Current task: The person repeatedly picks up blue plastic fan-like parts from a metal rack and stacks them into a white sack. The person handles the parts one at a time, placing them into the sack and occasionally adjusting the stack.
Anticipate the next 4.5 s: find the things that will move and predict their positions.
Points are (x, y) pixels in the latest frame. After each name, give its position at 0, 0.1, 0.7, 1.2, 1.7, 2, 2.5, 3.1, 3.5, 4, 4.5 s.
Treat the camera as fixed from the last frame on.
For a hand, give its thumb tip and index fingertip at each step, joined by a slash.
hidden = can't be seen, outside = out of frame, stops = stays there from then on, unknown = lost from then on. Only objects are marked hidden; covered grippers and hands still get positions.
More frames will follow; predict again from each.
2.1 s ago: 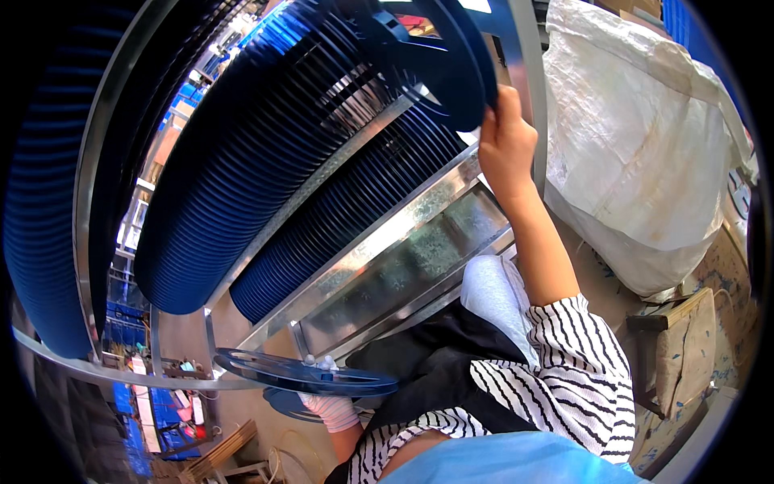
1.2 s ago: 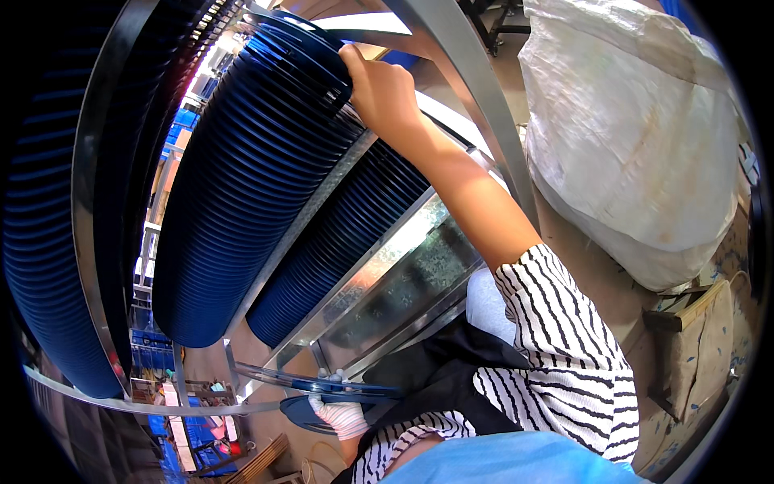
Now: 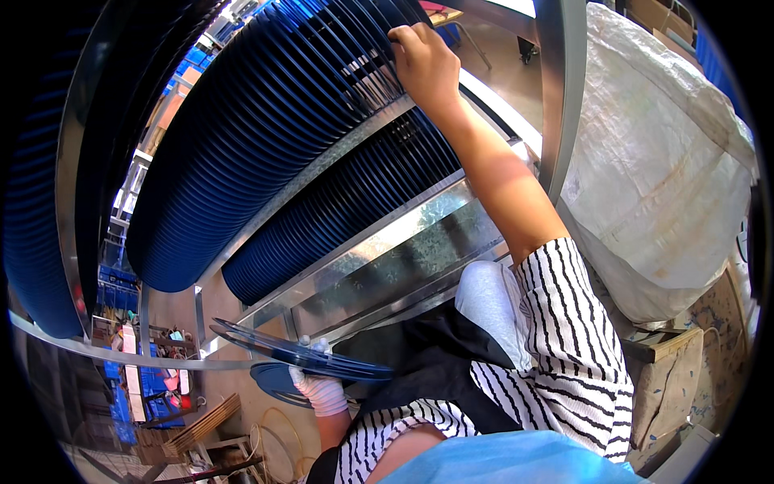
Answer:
blue plastic reel: (385, 36) (385, 35) (405, 23) (492, 77) hidden hidden hidden hidden hidden hidden hidden
blue plastic reel: (302, 352) (302, 352) (306, 358) (311, 356) (325, 342) (334, 357) (351, 331) (345, 318) (337, 309) (372, 174) (481, 50)
small stack of blue plastic reels: (294, 382) (294, 383) (296, 389) (297, 390) (293, 382) (298, 385) (307, 390) (294, 393) (292, 389) (281, 423) (297, 422)
left hand: (293, 359)/(304, 339) (293, 361)/(305, 340) (292, 365)/(305, 343) (298, 358)/(302, 336) (333, 354)/(316, 333) (321, 343)/(319, 322) (341, 358)/(292, 332) (308, 352)/(269, 325) (296, 357)/(267, 321) (263, 398)/(246, 376) (283, 390)/(267, 371)
right hand: (396, 41)/(395, 34) (393, 44)/(395, 38) (411, 45)/(421, 46) (610, 156)/(610, 139) unknown

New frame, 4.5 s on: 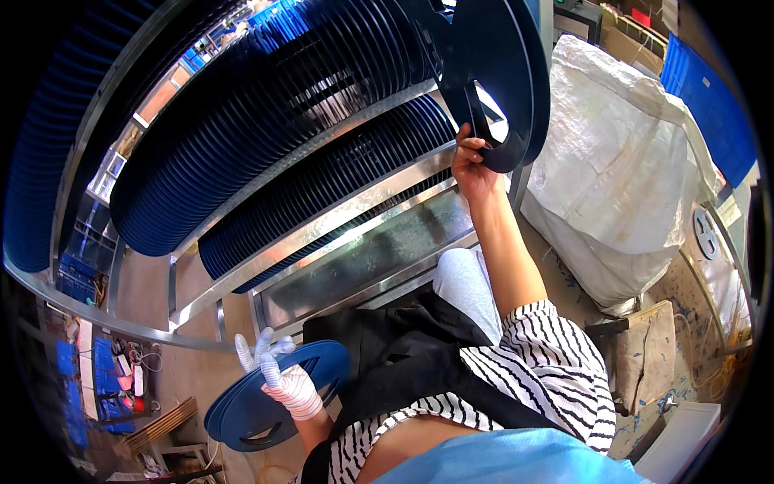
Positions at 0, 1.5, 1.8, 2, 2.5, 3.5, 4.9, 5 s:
blue plastic reel: (478, 54) (463, 70) (446, 48) (418, 41) (416, 36) (418, 35) (411, 37) (409, 37)
small stack of blue plastic reels: (278, 394) (295, 360) (293, 363) (294, 359) (298, 354) (305, 350) (310, 340) (311, 341)
left hand: (265, 354)/(247, 335) (288, 316)/(263, 302) (286, 320)/(260, 307) (296, 316)/(268, 303) (295, 312)/(279, 299) (309, 309)/(288, 294) (297, 300)/(279, 285) (306, 301)/(281, 285)
right hand: (488, 126)/(472, 119) (470, 134)/(462, 129) (456, 90)/(444, 87) (436, 78)/(422, 75) (409, 38)/(406, 30) (419, 36)/(421, 34) (386, 54)/(392, 46) (388, 58)/(396, 43)

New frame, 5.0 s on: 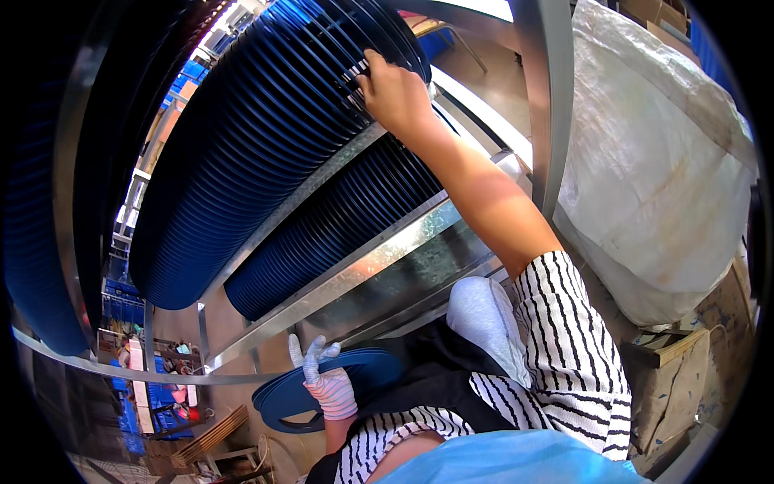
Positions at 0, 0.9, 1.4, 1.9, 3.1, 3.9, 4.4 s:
blue plastic reel: (382, 42) (386, 23) (411, 31) (337, 203) (542, 88) (393, 7) outside
small stack of blue plastic reels: (328, 390) (328, 391) (327, 392) (312, 395) (325, 377) (336, 375) (341, 370)
left hand: (320, 354)/(296, 337) (317, 355)/(296, 339) (313, 361)/(304, 341) (293, 380)/(285, 343) (316, 361)/(296, 333) (312, 356)/(294, 330) (317, 350)/(300, 325)
right hand: (362, 76)/(368, 54) (396, 49)/(401, 40) (443, 92)/(444, 74) (435, 291)/(424, 270) (568, 238)/(597, 197) (424, 76)/(430, 61) (364, 28)/(370, 15)

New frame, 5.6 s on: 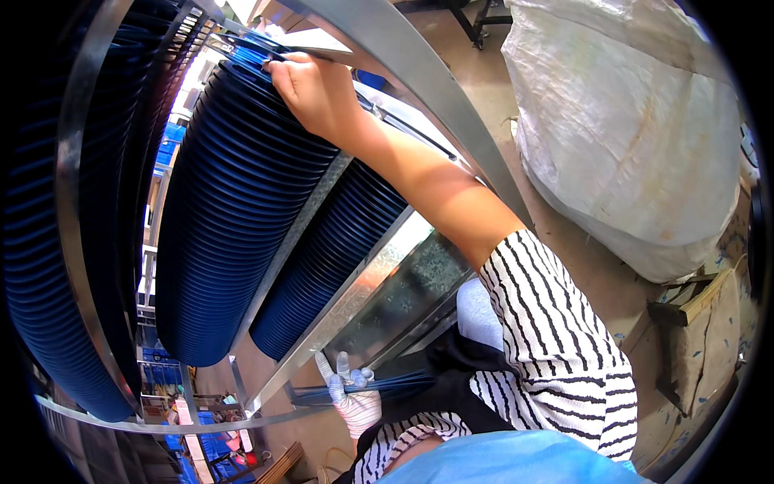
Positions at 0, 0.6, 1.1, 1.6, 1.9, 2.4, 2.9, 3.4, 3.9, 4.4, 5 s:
blue plastic reel: (266, 51) (295, 74) (313, 82) (320, 88) (322, 90) (322, 93) (320, 85) (322, 76) (376, 151) hidden hidden
small stack of blue plastic reels: (360, 390) (361, 383) (363, 386) (362, 388) (362, 387) (365, 386) (365, 386) (365, 391) (373, 381) (382, 384) (356, 417)
left hand: (333, 377)/(319, 355) (340, 374)/(325, 352) (343, 379)/(327, 357) (342, 382)/(331, 358) (344, 382)/(332, 357) (347, 380)/(335, 355) (347, 381)/(335, 355) (348, 388)/(336, 362) (347, 368)/(343, 347) (353, 382)/(365, 365) (334, 434)/(341, 408)
right hand: (272, 73)/(268, 74) (308, 89)/(311, 84) (340, 80)/(347, 77) (334, 108)/(332, 84) (331, 108)/(331, 96) (327, 110)/(329, 98) (341, 78)/(340, 74) (330, 86)/(332, 75) (541, 240)/(525, 215) unknown

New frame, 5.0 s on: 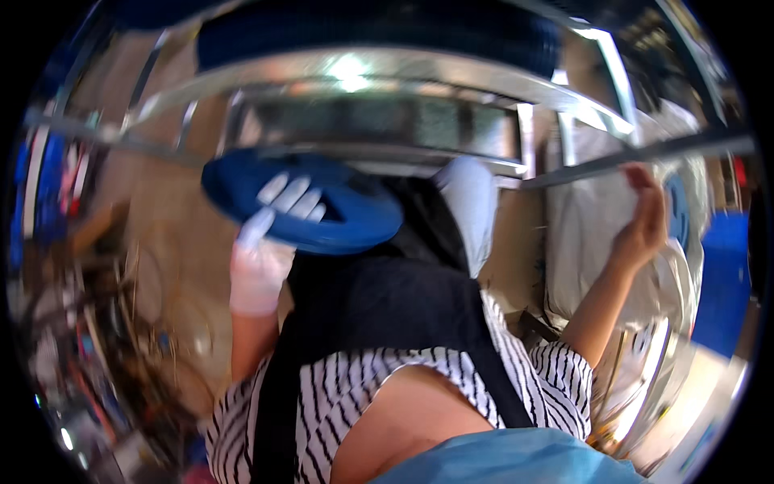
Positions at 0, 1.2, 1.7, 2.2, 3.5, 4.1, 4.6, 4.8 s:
small stack of blue plastic reels: (302, 202) (259, 251) (255, 193) (256, 181) (270, 180) (290, 172) (290, 173) (269, 178)
blue plastic reel: hidden (236, 189) (660, 116) (704, 109) outside outside outside outside
left hand: (262, 209)/(285, 176) (234, 280)/(241, 252) (234, 226)/(235, 200) (237, 210)/(235, 184) (250, 207)/(251, 178) (268, 200)/(269, 176) (267, 193)/(268, 169) (250, 195)/(251, 164)
right hand: (636, 183)/(634, 167) (322, 117)/(290, 148) (657, 307)/(656, 257) (700, 208)/(690, 155) unknown

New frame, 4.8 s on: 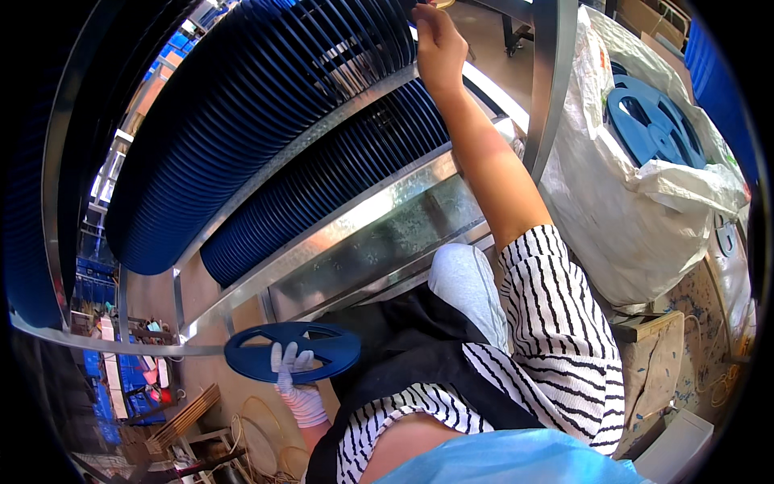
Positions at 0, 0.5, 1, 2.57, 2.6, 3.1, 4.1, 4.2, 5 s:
small stack of blue plastic reels: (293, 351) (266, 388) (284, 395) (283, 384) (283, 383) (284, 380) (275, 362) stops
blue plastic reel: (393, 22) (389, 14) (404, 19) (405, 11) (405, 10) outside outside outside (397, 16)
left hand: (283, 367)/(277, 346) (257, 389)/(247, 370) (268, 395)/(263, 379) (271, 382)/(265, 367) (271, 382)/(265, 367) (268, 379)/(264, 363) (256, 355)/(254, 343) (256, 354)/(254, 342) (263, 354)/(258, 339)
right hand: (423, 17)/(421, 6) outside outside (422, 6)/outside (421, 7)/outside (422, 11)/(427, 7) (379, 5)/(384, 3) (379, 9)/(386, 4) (413, 14)/outside

